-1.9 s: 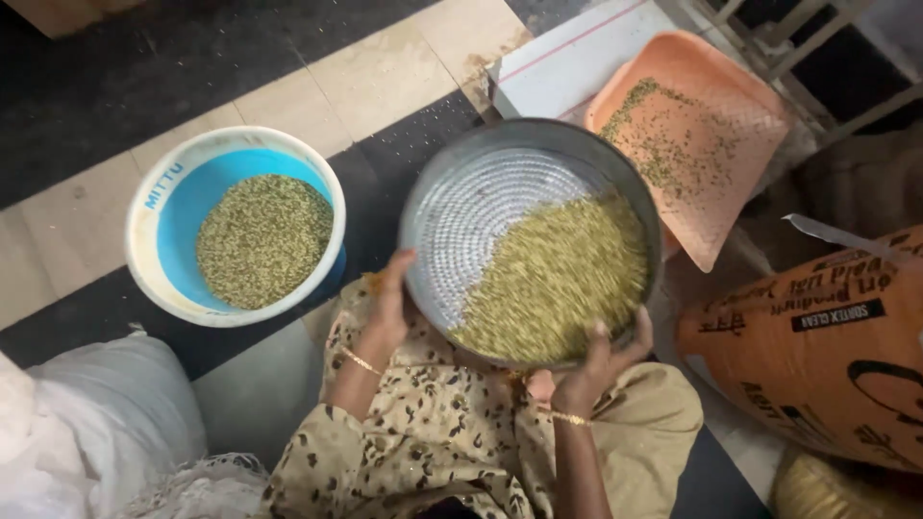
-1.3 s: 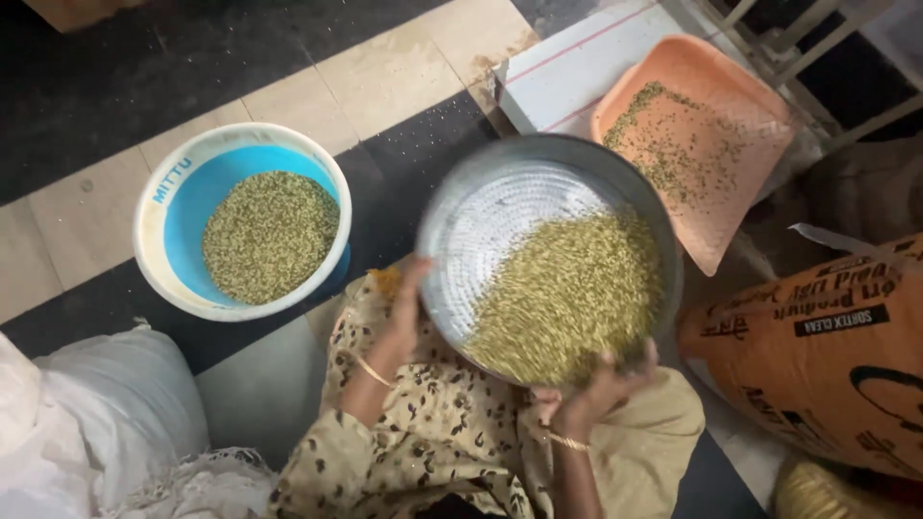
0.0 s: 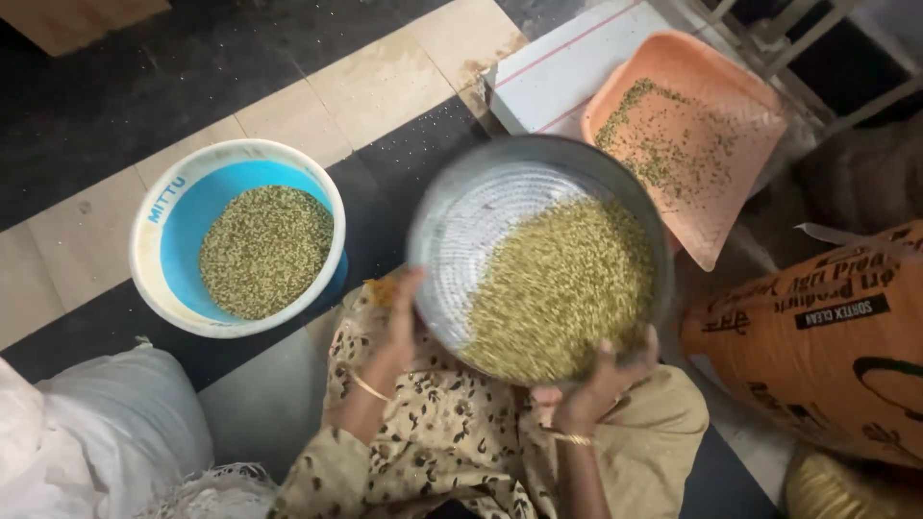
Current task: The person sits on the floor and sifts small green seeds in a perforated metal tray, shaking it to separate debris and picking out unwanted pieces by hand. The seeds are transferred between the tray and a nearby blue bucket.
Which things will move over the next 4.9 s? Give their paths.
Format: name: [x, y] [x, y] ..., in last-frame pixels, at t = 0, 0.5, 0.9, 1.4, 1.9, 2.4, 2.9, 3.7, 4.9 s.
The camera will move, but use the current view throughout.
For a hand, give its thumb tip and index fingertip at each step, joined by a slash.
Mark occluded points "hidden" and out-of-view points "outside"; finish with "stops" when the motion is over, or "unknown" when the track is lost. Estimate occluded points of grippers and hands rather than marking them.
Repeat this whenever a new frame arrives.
round perforated metal sieve tray: [539, 261] [603, 308] [528, 270] [512, 250] [580, 287] [605, 306] [542, 271] [570, 290] [568, 291]
left hand: [419, 271]/[423, 275] [499, 309]/[477, 282] [407, 273]/[418, 271] [392, 265]/[410, 270] [466, 282]/[470, 270] [494, 303]/[483, 282] [417, 262]/[427, 263] [457, 280]/[456, 268] [452, 287]/[459, 276]
right hand: [599, 349]/[639, 328] [651, 402]/[696, 394] [589, 357]/[638, 339] [577, 333]/[624, 316] [610, 387]/[663, 382] [641, 408]/[692, 406] [594, 364]/[647, 348] [623, 384]/[670, 367] [574, 308]/[575, 296]

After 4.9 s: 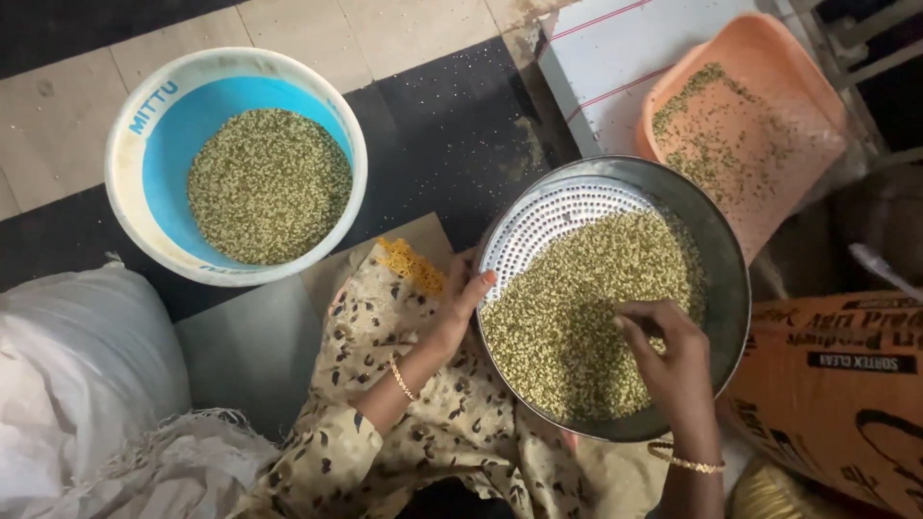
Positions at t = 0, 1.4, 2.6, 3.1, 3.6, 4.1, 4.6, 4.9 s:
right hand: [619, 320]/[621, 307] [529, 291]/[518, 279] [589, 313]/[579, 306] [516, 320]/[508, 300] [520, 347]/[503, 350] [601, 263]/[571, 255] [628, 237]/[621, 218] [629, 227]/[620, 213]

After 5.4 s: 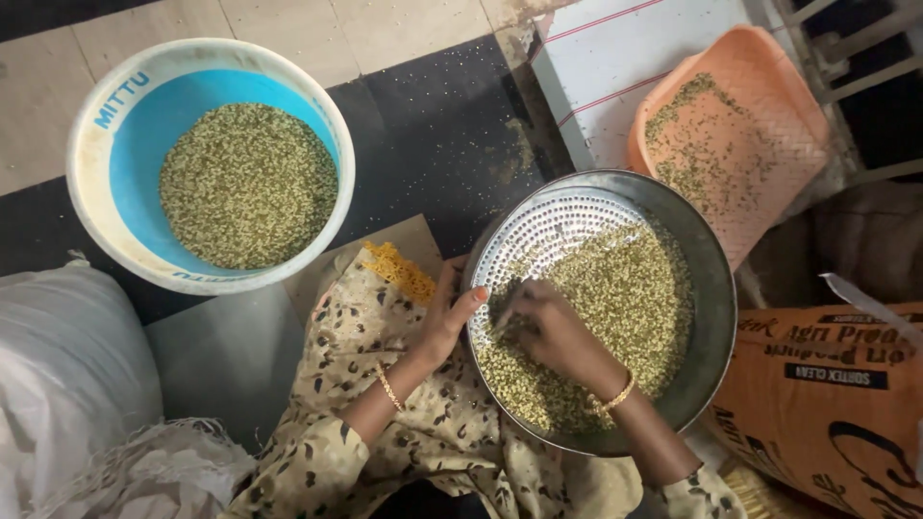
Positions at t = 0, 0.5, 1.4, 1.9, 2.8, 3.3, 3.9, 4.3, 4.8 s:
right hand: [510, 330]/[501, 322] [617, 254]/[596, 237] [581, 261]/[574, 251] [557, 298]/[525, 274] [584, 278]/[580, 275] [628, 278]/[606, 252] [647, 299]/[655, 281] [543, 314]/[544, 297] [714, 261]/[691, 233]

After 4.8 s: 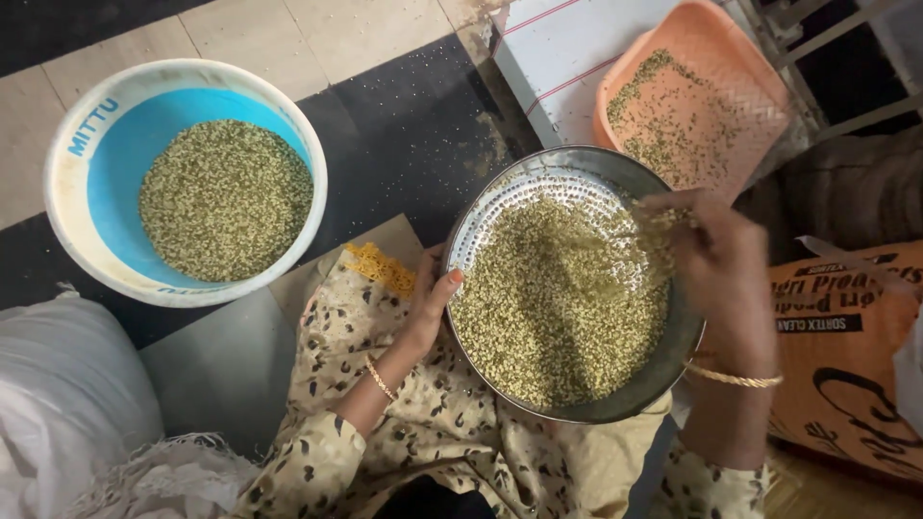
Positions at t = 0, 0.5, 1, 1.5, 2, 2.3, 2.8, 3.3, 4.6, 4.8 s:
right hand: [675, 229]/[651, 203] [596, 295]/[577, 276] [604, 249]/[581, 231] [596, 235]/[582, 212] [574, 303]/[584, 288] [519, 304]/[519, 288] [671, 250]/[661, 230] [534, 336]/[513, 314] [485, 287]/[467, 277] [537, 247]/[535, 209]

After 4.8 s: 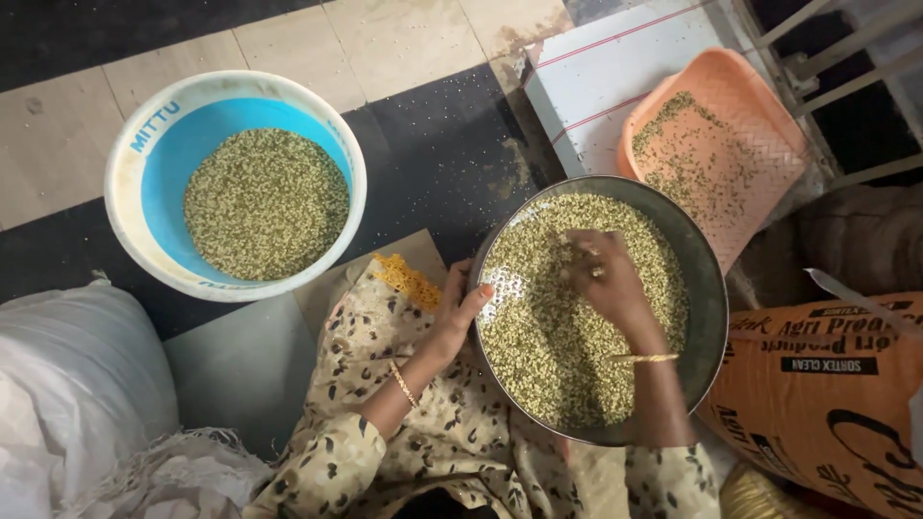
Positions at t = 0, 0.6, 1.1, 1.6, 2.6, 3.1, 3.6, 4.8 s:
right hand: [562, 272]/[561, 235] [491, 300]/[487, 265] [517, 343]/[508, 333] [654, 256]/[635, 244] [514, 326]/[524, 296] [597, 268]/[581, 256] [604, 321]/[586, 307] [508, 305]/[487, 285]

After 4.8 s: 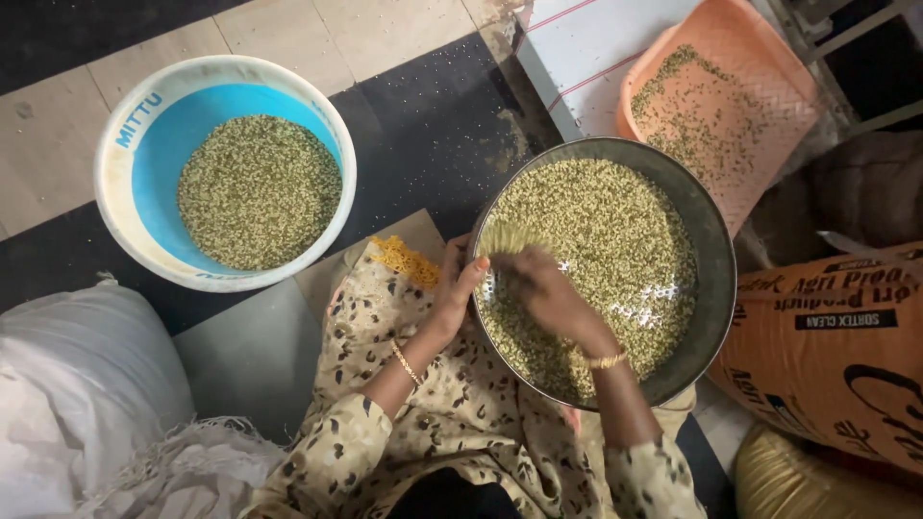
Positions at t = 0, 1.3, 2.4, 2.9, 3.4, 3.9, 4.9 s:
left hand: [482, 264]/[479, 240] [482, 268]/[478, 239] [483, 268]/[479, 239] [481, 270]/[477, 239] [480, 264]/[461, 233] [481, 262]/[477, 236] [477, 261]/[473, 239]
right hand: [511, 280]/[490, 260] [570, 324]/[552, 315] [616, 279]/[612, 267] [701, 262]/[708, 238] [533, 341]/[512, 326] [502, 318]/[485, 308] [649, 242]/[641, 218]

